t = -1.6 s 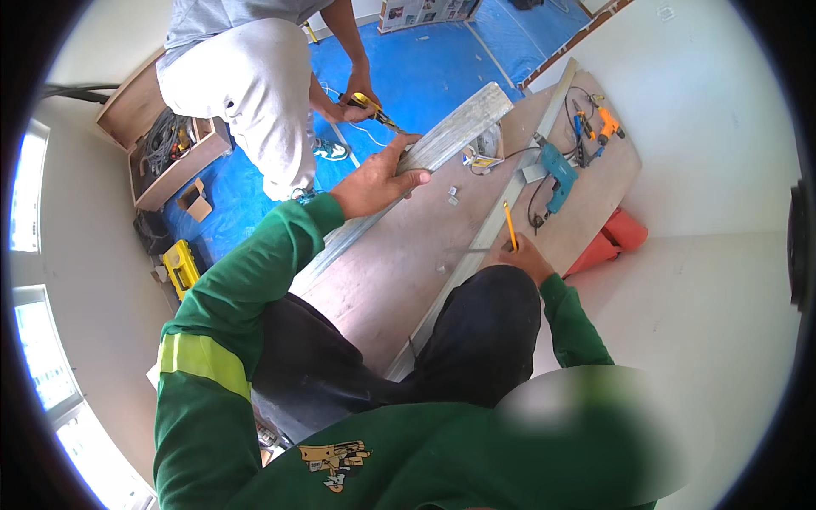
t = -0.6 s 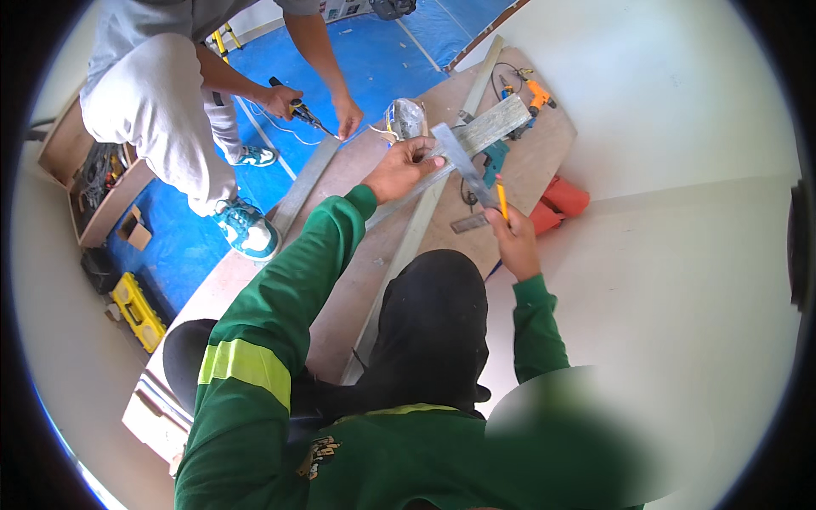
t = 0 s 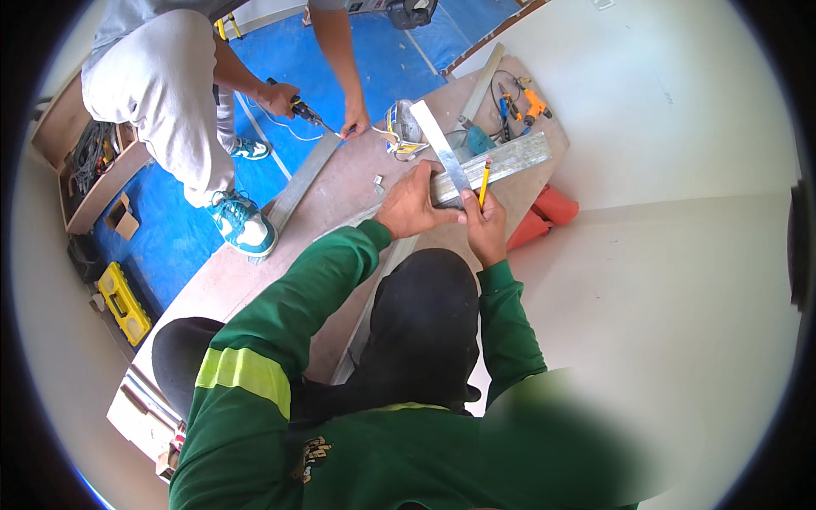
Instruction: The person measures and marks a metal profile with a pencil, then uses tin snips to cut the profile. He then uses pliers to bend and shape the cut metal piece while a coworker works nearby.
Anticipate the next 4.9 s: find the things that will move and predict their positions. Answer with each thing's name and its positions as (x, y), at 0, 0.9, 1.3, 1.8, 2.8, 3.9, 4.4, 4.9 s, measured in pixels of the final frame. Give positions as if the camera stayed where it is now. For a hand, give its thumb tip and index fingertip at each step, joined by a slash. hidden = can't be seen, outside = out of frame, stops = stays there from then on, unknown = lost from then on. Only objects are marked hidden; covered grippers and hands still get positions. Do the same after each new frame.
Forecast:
short galvanized metal profile: (431, 191) (434, 210) (432, 210) (436, 204) (419, 202) (397, 227) (348, 230) (341, 231)
yellow pencil: (485, 184) (498, 203) (502, 205) (503, 198) (499, 203) (436, 225) (467, 264) (450, 260)
steel try square: (444, 153) (452, 165) (454, 164) (457, 158) (443, 153) (411, 198) (446, 233) (435, 237)
left hand: (456, 211)/(437, 163) (452, 235)/(470, 196) (455, 235)/(474, 196) (456, 229)/(475, 191) (444, 217)/(459, 175) (410, 247)/(414, 207) (359, 241)/(354, 209) (352, 240)/(351, 211)
right hand: (465, 192)/(463, 198) (480, 211)/(474, 211) (483, 211)/(477, 211) (485, 205)/(479, 206) (482, 190)/(475, 179) (420, 228)/(412, 238) (446, 260)/(439, 265) (432, 288)/(430, 295)

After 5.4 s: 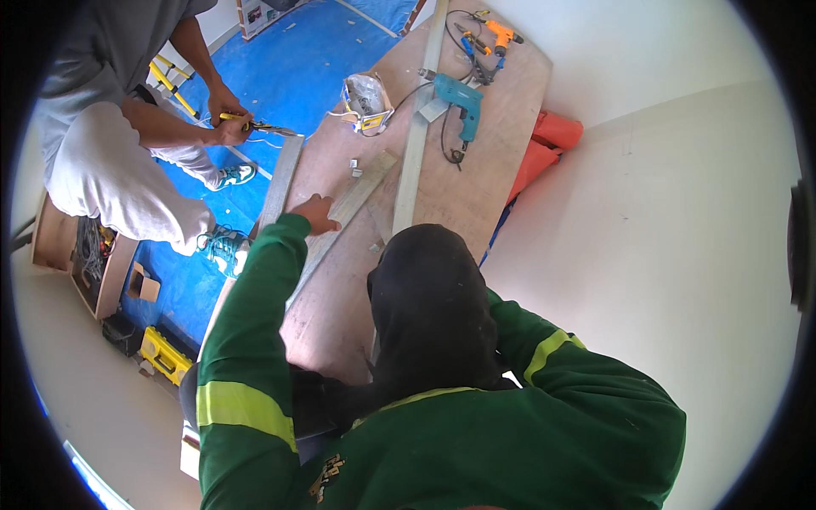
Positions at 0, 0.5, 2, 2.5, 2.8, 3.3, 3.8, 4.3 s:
yellow pencil: (436, 221) (415, 223) (346, 201) (347, 224) (351, 227) (349, 217) (340, 242) (353, 241)
left hand: (338, 230)/(328, 201) (246, 280)/(254, 274) (384, 404)/(359, 406) (348, 442)/(342, 433) (178, 401)/(180, 394) (208, 503)/(187, 490) (332, 269)/(321, 249) (328, 276)/(317, 255)
right hand: (458, 267)/(459, 275) (418, 238)/(426, 241) (366, 196)/(366, 179) (369, 221)/(371, 203) (374, 224)/(372, 209) (370, 212)/(367, 199) (360, 224)/(359, 212) (356, 216)/(358, 205)

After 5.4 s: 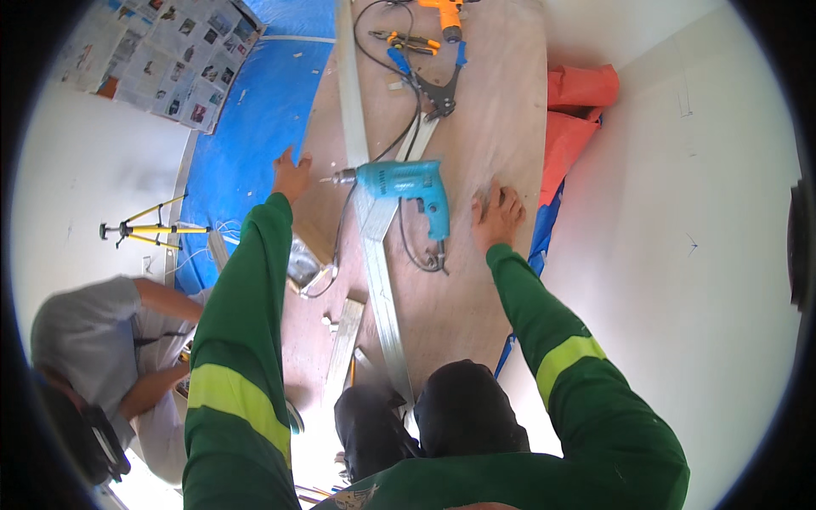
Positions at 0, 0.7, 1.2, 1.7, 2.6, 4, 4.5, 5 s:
yellow-handled tin snips: outside outside outside outside (515, 186) (519, 183) (506, 163) (497, 198)
left hand: (309, 154)/(288, 145) (310, 125)/(307, 144) (316, 131)/(315, 148) (318, 133)/(318, 147) (321, 127)/(318, 141) (320, 126)/(312, 121) (288, 120)/(288, 113) (342, 361)/(323, 334)
right hand: (476, 204)/(497, 179) (476, 224)/(498, 199) outside outside (513, 173)/(533, 176) (499, 177)/(533, 182) (492, 156)/(528, 165) (475, 204)/(521, 182)

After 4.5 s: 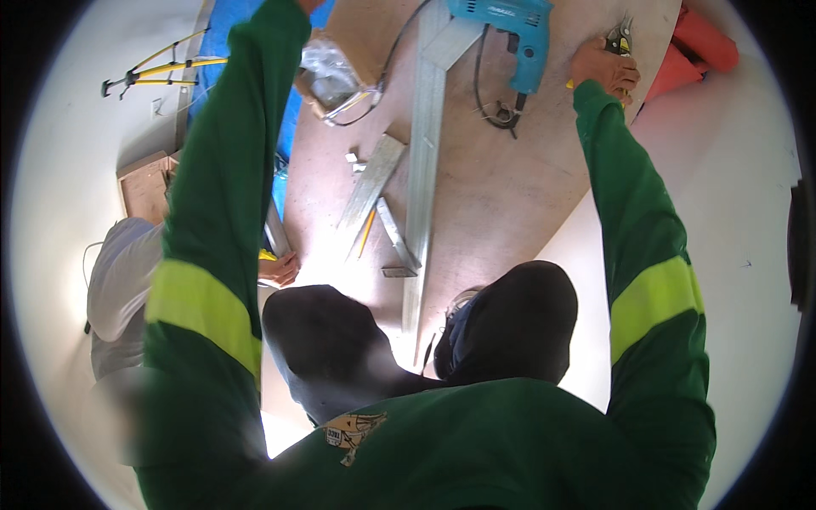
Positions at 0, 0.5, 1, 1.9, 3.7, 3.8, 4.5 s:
short galvanized metal profile: (356, 214) (356, 214) (358, 210) (112, 385) (151, 342) (149, 325) (198, 304)
yellow-handled tin snips: (612, 51) (588, 84) (557, 153) (413, 459) (378, 416) (380, 413) (451, 361)
left hand: outside (362, 214)/(344, 176) (371, 210)/(353, 184) unknown
right hand: (599, 36)/(635, 67) (564, 76)/(621, 79) (543, 166)/(562, 155) (472, 327)/(490, 312) (418, 332)/(443, 330) (418, 331)/(443, 324) (463, 297)/(492, 286)

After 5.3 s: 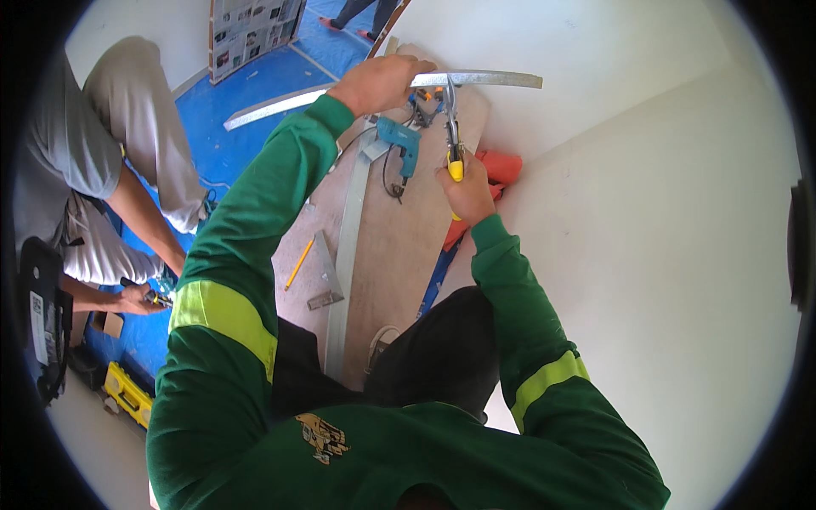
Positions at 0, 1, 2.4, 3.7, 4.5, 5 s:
short galvanized metal profile: (383, 84) (383, 79) (382, 89) (411, 83) (409, 89) (374, 122)
yellow-handled tin snips: (454, 143) (461, 142) (458, 139) (477, 132) (476, 134) (446, 168)
left hand: (404, 85)/(434, 67) (414, 78)/(441, 59) (425, 88)/(432, 75) (433, 92)/(468, 62) (433, 89)/(457, 68) (414, 127)/(420, 114)
right hand: (441, 168)/(447, 166) (437, 163)/(447, 159) (437, 164)/(449, 147) (455, 153)/(482, 124) (464, 159)/(479, 132) (437, 191)/(451, 180)

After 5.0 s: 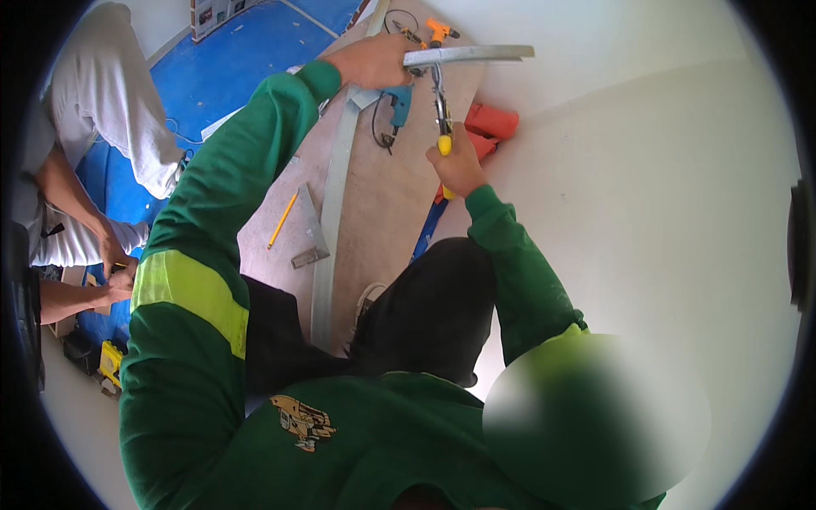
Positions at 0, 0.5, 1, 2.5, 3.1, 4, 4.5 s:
short galvanized metal profile: (363, 71) (356, 71) (383, 91) (447, 18) (413, 32) (453, 36) (374, 13)
yellow-handled tin snips: (442, 125) (437, 125) (451, 136) (411, 182) (389, 222) stops
left hand: (408, 78)/(416, 64) (398, 79)/(409, 66) (416, 89)/(428, 76) (482, 41)/(473, 37) (456, 48)/(456, 28) outside outside
right hand: (431, 147)/(446, 135) (424, 155)/(438, 149) (435, 160)/(444, 153) (403, 201)/(416, 195) (436, 151)/(440, 142) (580, 93)/(570, 96) (382, 68)/(394, 56)

